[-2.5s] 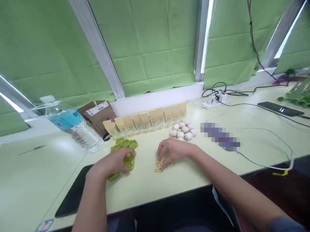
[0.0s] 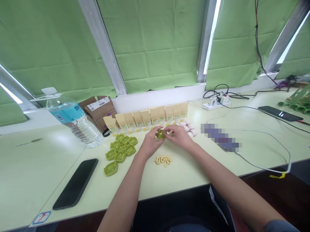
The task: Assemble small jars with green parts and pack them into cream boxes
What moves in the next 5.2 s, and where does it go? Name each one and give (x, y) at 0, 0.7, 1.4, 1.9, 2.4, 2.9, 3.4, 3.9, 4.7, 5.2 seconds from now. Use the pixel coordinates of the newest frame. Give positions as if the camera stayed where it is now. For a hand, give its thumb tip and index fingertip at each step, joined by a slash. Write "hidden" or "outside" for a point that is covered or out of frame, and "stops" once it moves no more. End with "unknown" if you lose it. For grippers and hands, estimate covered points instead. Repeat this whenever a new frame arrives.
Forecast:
small green plastic cup: (160, 134) (162, 134) (162, 133) (163, 134) (163, 133) (162, 132) (164, 135) (165, 137) stops
left hand: (163, 138)/(164, 128) (165, 140)/(165, 127) (165, 139)/(165, 127) (166, 140)/(165, 128) (166, 140)/(165, 129) (164, 138)/(163, 127) (164, 141)/(165, 129) (166, 143)/(166, 130) stops
right hand: (165, 134)/(163, 134) (166, 136)/(163, 135) (166, 136)/(164, 136) (167, 135)/(166, 139) (166, 136)/(165, 139) (165, 132)/(163, 123) (165, 134)/(162, 129) (165, 136)/(162, 133) (166, 137)/(170, 137) (167, 135)/(171, 137)

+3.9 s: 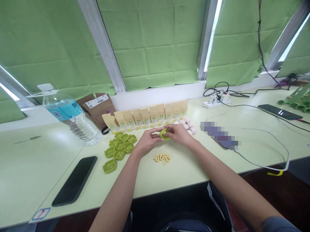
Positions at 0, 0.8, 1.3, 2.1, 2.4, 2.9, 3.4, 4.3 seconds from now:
pale pink rounded insert: hidden hidden hidden hidden hidden (178, 139) (178, 138) (168, 128)
left hand: (165, 141)/(165, 128) (165, 143)/(165, 130) (165, 142)/(165, 129) (161, 132)/(161, 126) (162, 131)/(162, 127) (167, 138)/(166, 127) (164, 134)/(162, 125) (165, 134)/(163, 125)
right hand: (164, 134)/(161, 131) (164, 135)/(169, 135) (166, 133)/(170, 135) (163, 128)/(165, 132) (165, 128)/(166, 131) (168, 130)/(169, 132) (176, 147)/(174, 138) (167, 129)/(165, 125)

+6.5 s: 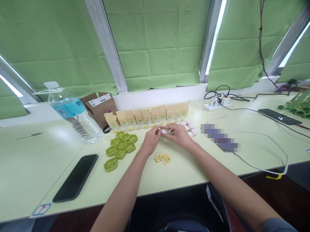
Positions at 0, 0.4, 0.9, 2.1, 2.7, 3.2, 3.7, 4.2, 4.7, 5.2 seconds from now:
left hand: (162, 131)/(164, 129) (161, 130)/(163, 128) (161, 129)/(163, 128) (166, 135)/(164, 125) (162, 135)/(162, 125) (163, 136)/(162, 125) stops
right hand: (163, 134)/(161, 129) (163, 133)/(162, 129) (164, 133)/(163, 131) (165, 130)/(162, 126) (169, 130)/(163, 129) (169, 130)/(163, 128) (170, 129)/(166, 124) (168, 123)/(168, 120) (174, 118)/(172, 117) (184, 119)/(182, 119)

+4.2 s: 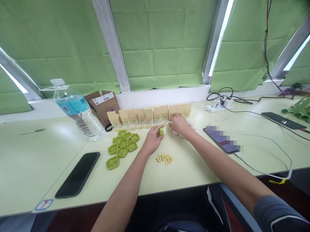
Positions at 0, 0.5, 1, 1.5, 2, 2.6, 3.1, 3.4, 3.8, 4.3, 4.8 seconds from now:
pale pink rounded insert: (164, 131) (164, 130) (163, 129) (162, 128) (161, 125) (163, 127) (166, 130) hidden hidden hidden hidden
small clear jar with yellow label: hidden hidden (185, 119) (177, 117) (170, 126) (169, 129) (170, 129) (169, 129) (168, 131) (166, 129) (166, 129)
left hand: (162, 137)/(164, 127) (163, 137)/(164, 127) (163, 137)/(164, 127) (162, 134)/(162, 124) (162, 130)/(159, 121) (161, 133)/(162, 123) (164, 135)/(166, 125) (166, 136)/(166, 125) (168, 138)/(167, 126) (167, 134)/(161, 125) (162, 129)/(160, 126)
right hand: (170, 123)/(170, 121) (177, 118)/(174, 117) (186, 119)/(184, 119) (177, 115)/(175, 115) (170, 126)/(171, 124) (169, 133)/(168, 125) (168, 132)/(166, 124) (168, 131)/(165, 125) (168, 131)/(164, 125) (166, 132)/(164, 124) (166, 136)/(165, 123)

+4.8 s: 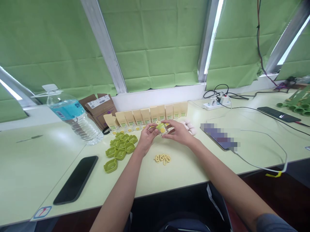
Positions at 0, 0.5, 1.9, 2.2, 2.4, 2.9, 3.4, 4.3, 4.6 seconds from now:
left hand: (159, 130)/(156, 126) (165, 134)/(160, 129) (162, 135)/(158, 131) (164, 136)/(159, 131) (164, 134)/(161, 131) (155, 128)/(155, 128) (162, 137)/(156, 145) (163, 138)/(158, 146) (163, 138)/(159, 147)
right hand: (163, 136)/(161, 123) (163, 136)/(163, 127) (162, 136)/(162, 129) (162, 136)/(163, 131) (163, 134)/(162, 131) (161, 146)/(158, 147) (158, 161)/(162, 157) (161, 157)/(164, 156) (162, 155)/(164, 155)

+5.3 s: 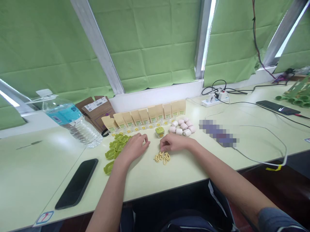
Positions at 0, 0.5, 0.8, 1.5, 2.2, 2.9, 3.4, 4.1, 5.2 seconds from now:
small green plastic cup: (130, 149) (130, 148) (131, 148) (151, 130) (152, 131) (157, 135) stops
small yellow plastic loop: (161, 152) (161, 153) (161, 152) (158, 144) (159, 133) (160, 134) hidden hidden hidden
left hand: (149, 142)/(147, 144) (131, 152)/(129, 148) (128, 150)/(128, 149) (154, 132)/(151, 126) (156, 135)/(151, 125) (160, 139)/(160, 129) (159, 139)/(160, 129) (159, 139)/(162, 131) (160, 138)/(160, 128)
right hand: (162, 152)/(163, 152) (162, 152)/(163, 152) (163, 151)/(163, 152) (160, 145)/(161, 145) (161, 134)/(159, 132) (161, 136)/(159, 134) (161, 135)/(160, 136) (161, 136)/(160, 138) (160, 133)/(158, 133)

